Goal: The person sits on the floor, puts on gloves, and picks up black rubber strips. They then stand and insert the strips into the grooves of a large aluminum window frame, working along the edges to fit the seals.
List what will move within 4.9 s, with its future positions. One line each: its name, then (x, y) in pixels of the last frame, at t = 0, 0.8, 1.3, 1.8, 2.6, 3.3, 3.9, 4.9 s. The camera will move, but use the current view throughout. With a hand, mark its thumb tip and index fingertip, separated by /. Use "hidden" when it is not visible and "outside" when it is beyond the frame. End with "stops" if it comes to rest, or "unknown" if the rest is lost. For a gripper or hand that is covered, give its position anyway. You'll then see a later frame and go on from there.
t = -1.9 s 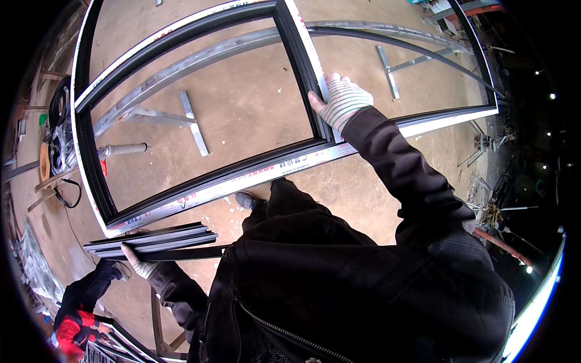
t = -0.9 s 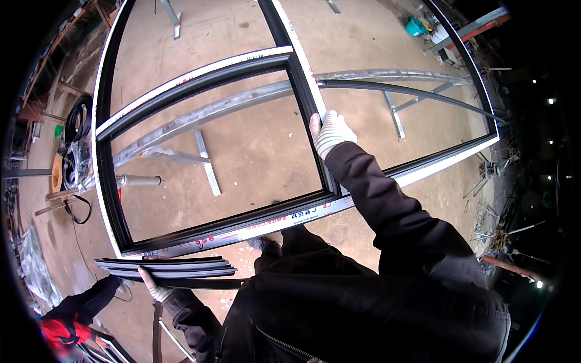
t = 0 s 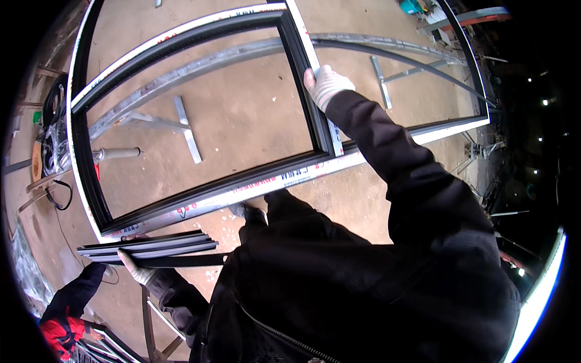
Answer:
bundle of black rubber strips: (148, 250) (148, 247) (151, 246) (153, 237) (112, 250) (117, 278) (122, 288) (112, 278)
left hand: (120, 254)/(123, 237) (121, 251)/(126, 235) (121, 247)/(127, 231) (120, 238)/(126, 225) (109, 249)/(118, 234) (108, 280)/(107, 258) (104, 295)/(100, 279) (101, 286)/(99, 268)
right hand: (308, 72)/(324, 79) (297, 47)/(312, 56) (294, 50)/(309, 56) (215, 155)/(216, 146) (187, 263)/(162, 220) (168, 284)/(148, 260) (127, 244)/(137, 235) (138, 221)/(139, 233)

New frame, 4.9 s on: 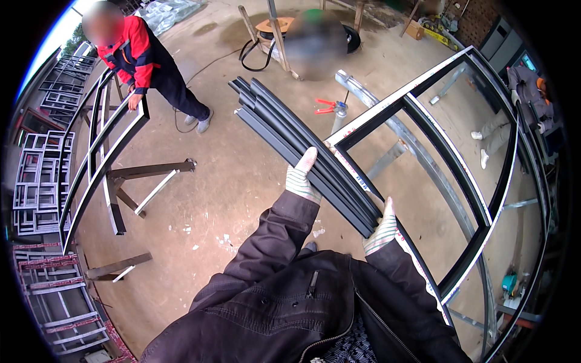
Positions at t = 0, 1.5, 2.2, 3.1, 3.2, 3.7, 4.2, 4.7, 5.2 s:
bundle of black rubber strips: (309, 160) (292, 162) (289, 166) (325, 114) (325, 116) (334, 134) (320, 140) (284, 161) (273, 174)
left hand: (313, 150)/(323, 146) (293, 150)/(302, 143) (289, 156)/(299, 146) (368, 173)/(360, 151) (371, 175)/(362, 153) (384, 189)/(375, 164) (372, 185)/(366, 160) (293, 157)/(302, 151) (275, 165)/(284, 156)
right hand: (391, 197)/(367, 194) (384, 185)/(357, 178) (386, 183)/(354, 176) (364, 179)/(340, 177) (367, 178)/(343, 176) (362, 178)/(344, 175) (367, 183)/(351, 182) (357, 202)/(351, 198) (321, 218)/(329, 210)

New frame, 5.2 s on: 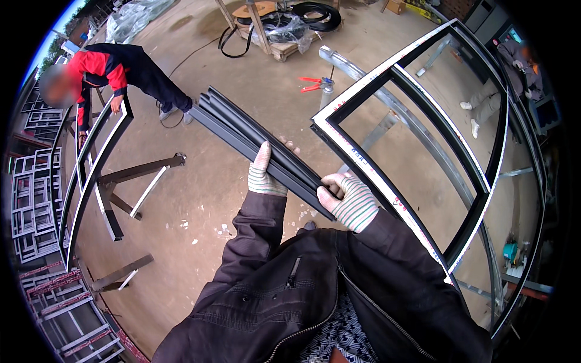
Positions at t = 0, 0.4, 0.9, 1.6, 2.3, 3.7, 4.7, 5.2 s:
bundle of black rubber strips: (265, 154) (256, 157) (236, 169) (195, 119) (211, 56) (310, 6) (314, 7) (326, 8)
black rubber strip: hidden hidden (312, 118) (378, 84) (423, 61) (410, 57) (371, 104) (366, 104)
left hand: (266, 144)/(274, 136) (251, 148)/(266, 142) (223, 155)/(229, 150) (200, 110)/(200, 114) (220, 57)/(218, 58) (315, 9)/(313, 9) (318, 11)/(317, 10) (333, 13)/(329, 12)
right hand: (320, 194)/(326, 186) (305, 200)/(317, 195) (340, 170)/(344, 168) (374, 112)/(372, 115) (401, 60)/(418, 67) (408, 60)/(417, 53) (387, 87)/(380, 97) (378, 94)/(370, 103)

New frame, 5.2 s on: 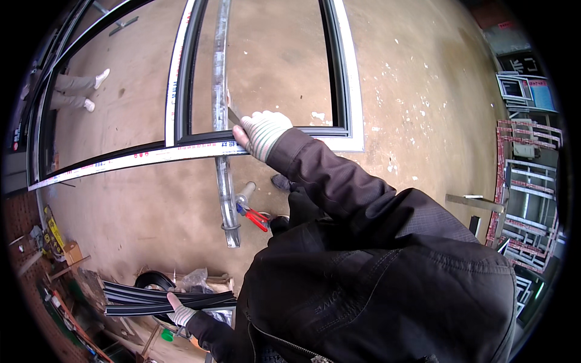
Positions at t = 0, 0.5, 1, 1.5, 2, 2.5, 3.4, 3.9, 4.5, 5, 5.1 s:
bundle of black rubber strips: (169, 302) (164, 290) (172, 295) (179, 299) (167, 176) (178, 141) (177, 145) (180, 144) (180, 148) (164, 263) (178, 278)
left hand: (167, 290)/(167, 294) (164, 279)/(163, 280) (173, 285)/(170, 287) (179, 287)/(174, 290) (190, 188)/(182, 182) (193, 136)/(195, 139) (184, 138)/(183, 129) (188, 137)/(186, 131) (186, 135)/(189, 136) (172, 255)/(169, 248) (187, 271)/(185, 266)
right hand: (237, 130)/(250, 133) (247, 130)/(258, 137) (265, 152)/(267, 131) (273, 151)/(269, 130) (263, 140)/(263, 132) (305, 139)/(307, 139) (315, 143)/(317, 139) (307, 140)/(315, 137) (226, 143)/(235, 138) (226, 141)/(236, 135) (226, 146)/(236, 136)

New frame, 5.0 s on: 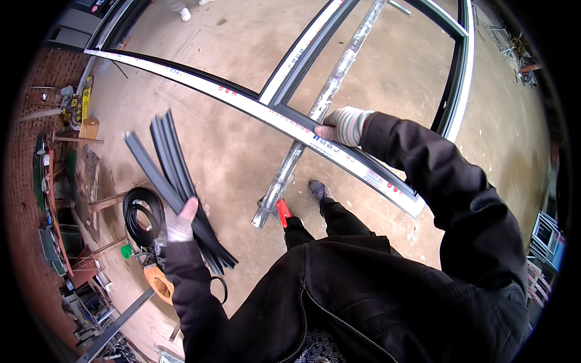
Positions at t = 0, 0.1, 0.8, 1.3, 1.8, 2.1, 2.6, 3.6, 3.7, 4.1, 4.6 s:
bundle of black rubber strips: (182, 200) (185, 220) (190, 258) (187, 259) (176, 275) (159, 264) (132, 224) (60, 157) (62, 154) (60, 135) (65, 108)
black rubber strip: (343, 145) (342, 142) (352, 152) (345, 131) (345, 131) (345, 131) (345, 131) hidden hidden hidden hidden
left hand: (196, 198)/(194, 189) (198, 219)/(198, 213) (200, 254)/(199, 254) (196, 257)/(192, 250) (183, 274)/(181, 272) (168, 267)/(166, 266) (136, 233)/(135, 228) (60, 151)/(62, 149) (62, 148)/(64, 146) (59, 129)/(62, 128) (63, 107)/(64, 103)
right hand: (316, 132)/(324, 132) (314, 137)/(325, 133) (341, 161)/(349, 145) (353, 165)/(369, 151) (377, 167)/(399, 158) (371, 168)/(399, 156) (329, 125)/(347, 111) (76, 165)/(78, 147) (77, 158)/(79, 143) (74, 132)/(78, 125) (74, 103)/(80, 104)

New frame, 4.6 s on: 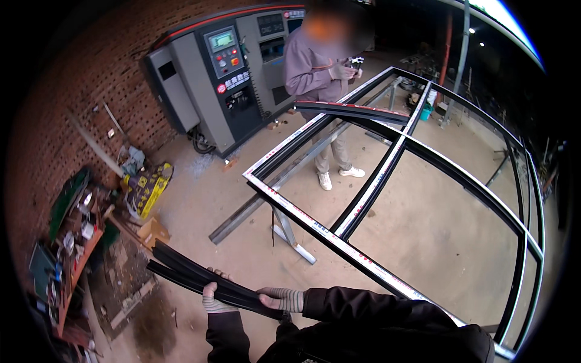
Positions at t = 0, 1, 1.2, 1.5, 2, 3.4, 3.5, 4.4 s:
bundle of black rubber strips: (218, 284) (289, 177) (355, 193) (427, 227) (450, 256) (453, 272) (456, 267) (448, 254)
black rubber strip: hidden (259, 197) (265, 175) (308, 191) (291, 208) (287, 211) (286, 211) (295, 219)
left hand: (216, 283)/(210, 268) (263, 184)/(271, 173) (279, 171)/(279, 165) (305, 198)/(304, 185) (299, 215)/(303, 210) (289, 227)/(297, 216) (289, 226)/(298, 217) (279, 222)/(294, 214)
right hand: (258, 299)/(252, 294) (290, 227)/(292, 228) (340, 228)/(343, 232) (395, 256)/(397, 259) (417, 270)/(415, 279) (427, 284)/(429, 292) (429, 283)/(430, 291) (416, 270)/(418, 278)

